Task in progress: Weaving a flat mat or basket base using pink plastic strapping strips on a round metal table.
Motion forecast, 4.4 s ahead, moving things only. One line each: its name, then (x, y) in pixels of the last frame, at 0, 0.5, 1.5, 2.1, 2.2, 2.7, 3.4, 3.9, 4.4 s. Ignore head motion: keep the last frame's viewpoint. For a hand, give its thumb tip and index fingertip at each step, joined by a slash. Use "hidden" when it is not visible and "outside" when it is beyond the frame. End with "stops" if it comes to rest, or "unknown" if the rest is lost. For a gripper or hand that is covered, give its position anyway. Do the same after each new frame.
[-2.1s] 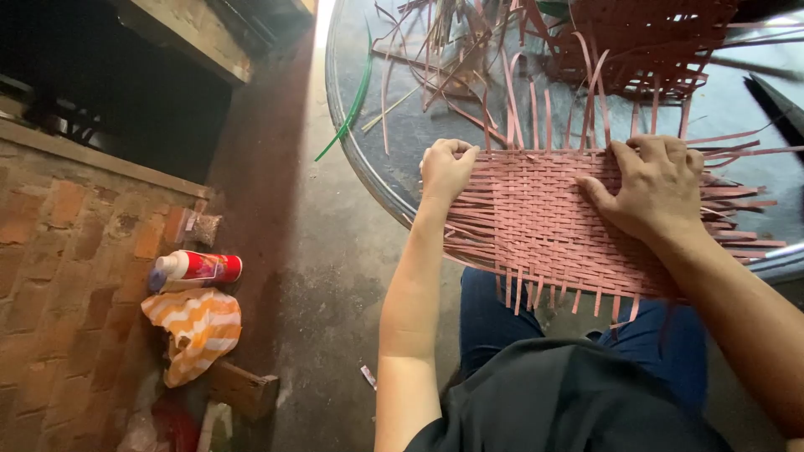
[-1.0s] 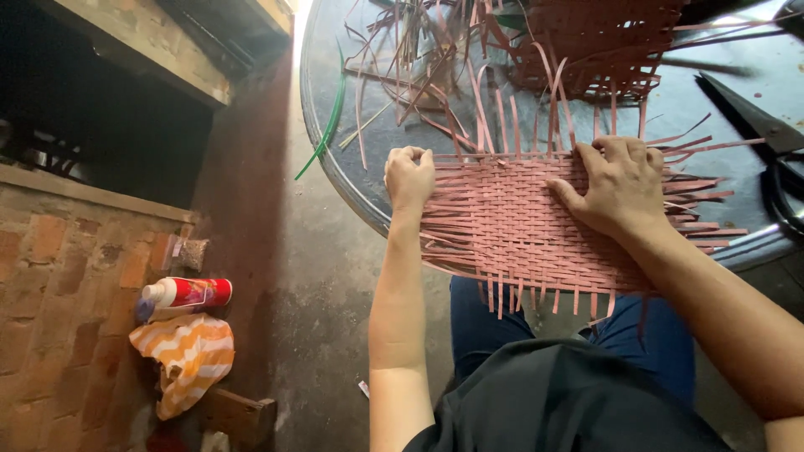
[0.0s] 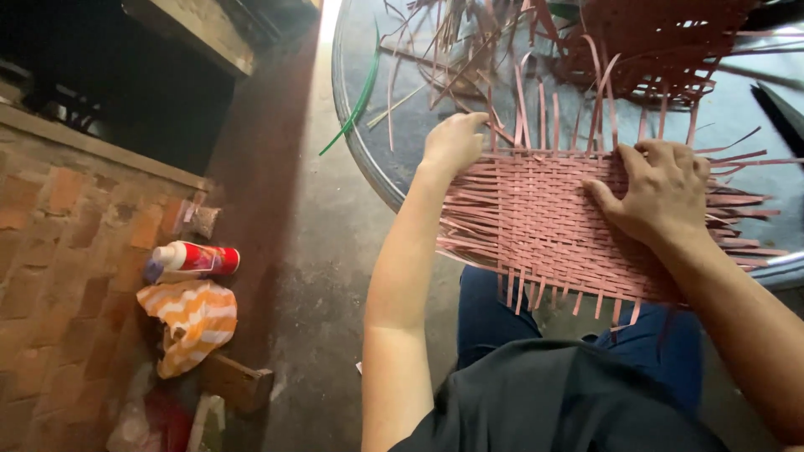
pink woven mat: (573, 221) (575, 221) (578, 216) (590, 218) (591, 218) (590, 220) (589, 222) (590, 223) (588, 232)
left hand: (475, 138)/(488, 117) (486, 134)/(499, 123) (564, 175)/(558, 140) (575, 170)/(565, 149) (575, 169)/(564, 147) (579, 171)/(560, 155) (580, 170)/(557, 166) (573, 171)/(560, 158) (575, 233)/(564, 187)
right hand: (583, 185)/(619, 147) (583, 186)/(619, 149) (583, 183)/(617, 144) (585, 184)/(614, 148) (586, 183)/(620, 149) (591, 180)/(620, 152) (591, 181)/(620, 155) (585, 189)/(616, 157) (546, 167)/(547, 159)

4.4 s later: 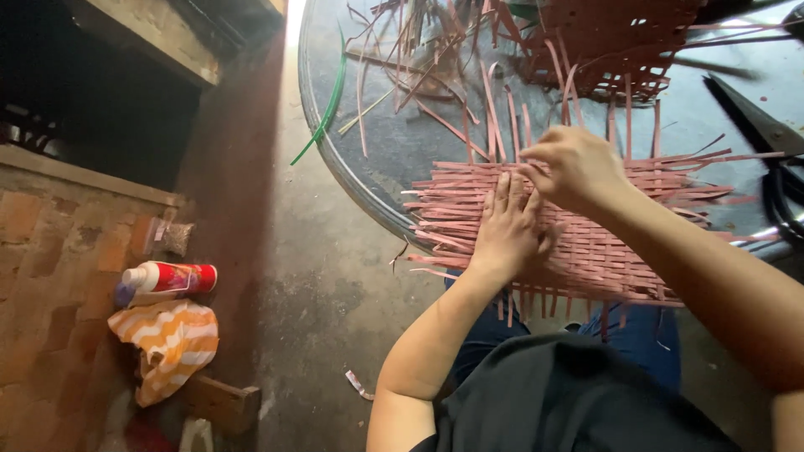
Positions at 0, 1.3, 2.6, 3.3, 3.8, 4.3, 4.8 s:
long pink strapping strip: hidden (478, 98) (780, 146) (774, 158) outside outside (768, 143)
left hand: (553, 233)/(539, 187) (563, 230)/(544, 182) (615, 178)/(616, 157) (657, 139)/(656, 142) (622, 122)/(621, 114) (635, 140)/(626, 141) (633, 142)/(627, 146)
right hand: (521, 168)/(521, 160) (479, 98)/(469, 94) (699, 150)/(697, 143) (735, 145)/(751, 115) (745, 139)/(727, 137) (729, 139)/(714, 140) (695, 128)/(672, 133)

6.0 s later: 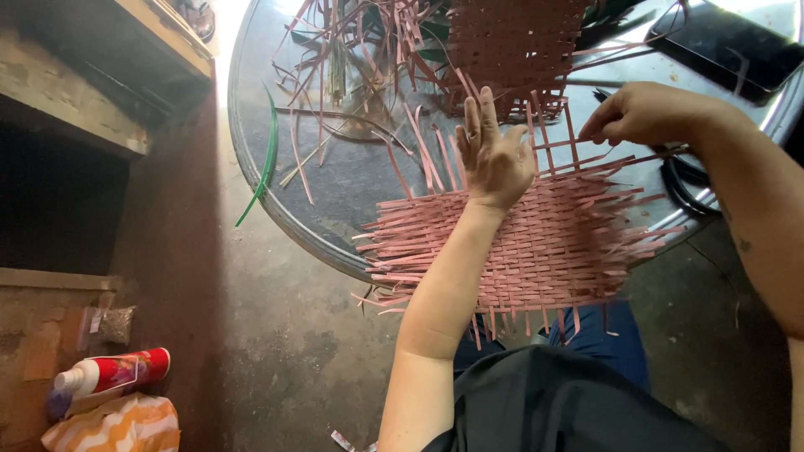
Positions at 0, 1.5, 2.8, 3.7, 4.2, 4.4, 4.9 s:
long pink strapping strip: (628, 136) (633, 149) (594, 140) (589, 137) (583, 132) stops
left hand: (522, 141)/(527, 138) (516, 150)/(536, 149) (528, 149)/(525, 147) (484, 154)/(483, 155) (483, 164)/(491, 163) (479, 161)/(480, 157) (492, 147)/(487, 144)
right hand: (607, 135)/(581, 139) (573, 147)/(581, 153) (540, 148)/(540, 130) (513, 160)/(516, 158) (508, 162)/(507, 162) (510, 162)/(507, 161) (514, 159)/(510, 159)

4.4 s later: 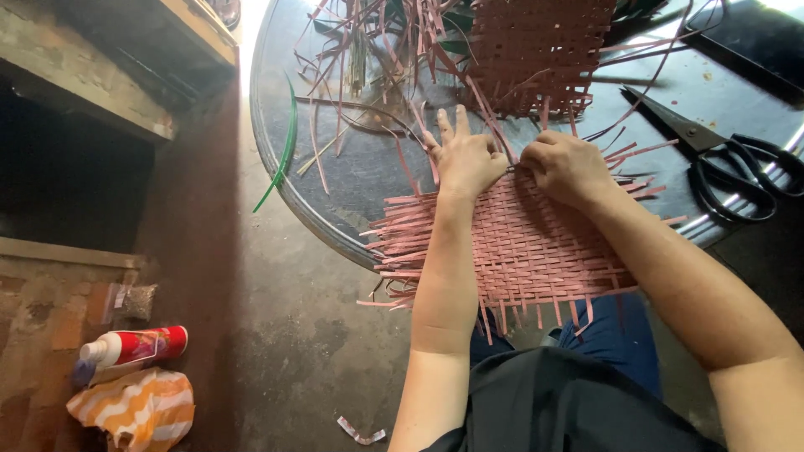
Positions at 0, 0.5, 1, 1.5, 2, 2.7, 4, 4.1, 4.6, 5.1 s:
long pink strapping strip: (603, 133) (602, 137) (599, 137) (599, 139) (598, 137) (602, 140) (596, 147) (594, 148) stops
left hand: (496, 159)/(497, 154) (510, 145)/(505, 141) (508, 155)/(500, 159) (499, 166)/(498, 165) (493, 176)/(498, 169) (499, 176)/(501, 159) (485, 167)/(483, 170) (483, 166)/(482, 170) (479, 157)/(475, 158) (490, 151)/(474, 147)
right hand: (527, 161)/(525, 159) (532, 157)/(527, 157) (530, 159)/(529, 156) (531, 158)/(526, 157) (527, 159)/(525, 156) (527, 160)/(516, 159) (497, 170)/(493, 165) (499, 170)/(494, 165) (502, 169)/(498, 162) (506, 167)/(506, 163)

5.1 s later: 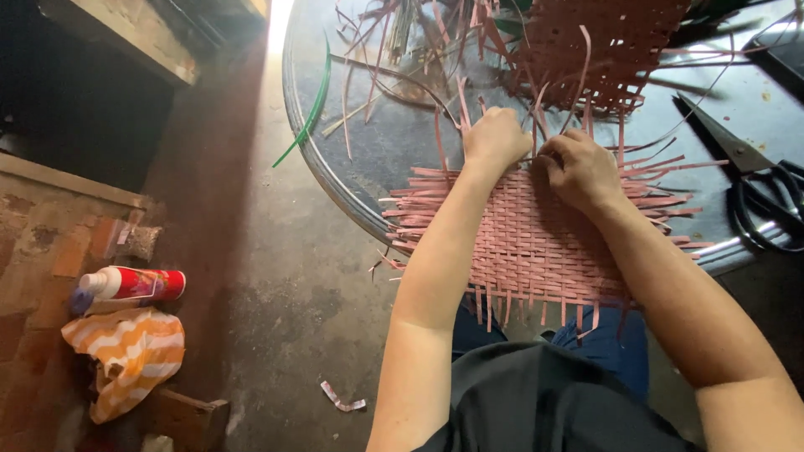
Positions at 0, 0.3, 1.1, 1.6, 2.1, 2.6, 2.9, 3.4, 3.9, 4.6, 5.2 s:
long pink strapping strip: (631, 148) (630, 150) (628, 151) (624, 152) (601, 153) (594, 152) (591, 147) (594, 155) (579, 157) (557, 163) (545, 166)
left hand: (527, 138)/(510, 131) (526, 135)/(517, 121) (504, 172)/(508, 160) (514, 165)/(510, 159) (489, 163)/(483, 163) (495, 147)/(491, 145) (498, 144)/(493, 138) (488, 148)/(484, 150) (477, 157)/(481, 166) (460, 153)/(459, 144) (445, 182)/(448, 164)
right hand: (541, 157)/(542, 153) (541, 157)/(544, 153) (543, 158)/(546, 152) (543, 158)/(543, 153) (541, 162)/(540, 148) (543, 156)/(540, 146) (507, 171)/(505, 160) (512, 165)/(514, 163) (516, 157)/(516, 158) (514, 164)/(514, 159) (514, 165)/(509, 160)

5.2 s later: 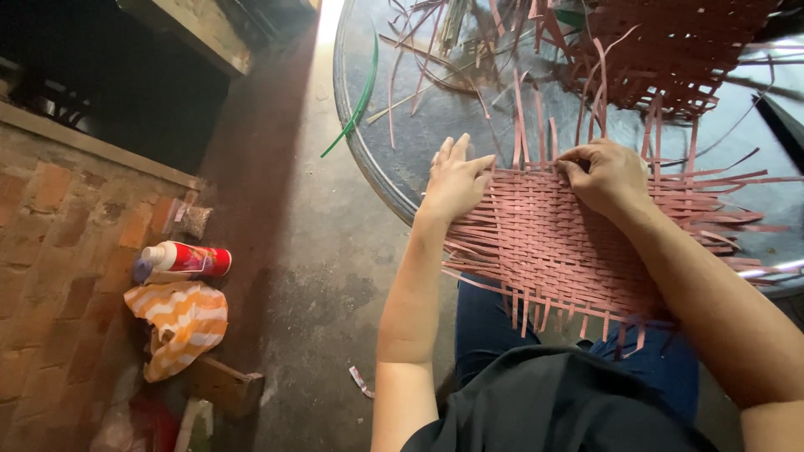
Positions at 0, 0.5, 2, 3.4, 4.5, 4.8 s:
long pink strapping strip: (597, 168) (601, 167) (609, 168) (596, 162) (612, 165) (619, 158)
left hand: (487, 180)/(492, 162) (499, 160)/(496, 158) (518, 164)/(513, 162) (525, 161)/(526, 158) (517, 167)/(529, 156) (512, 161)/(517, 126)
right hand: (562, 166)/(557, 160) (561, 165)/(560, 160) (561, 166)/(554, 164) (542, 164)/(542, 163) (544, 164)/(541, 159) (542, 173)/(523, 152)

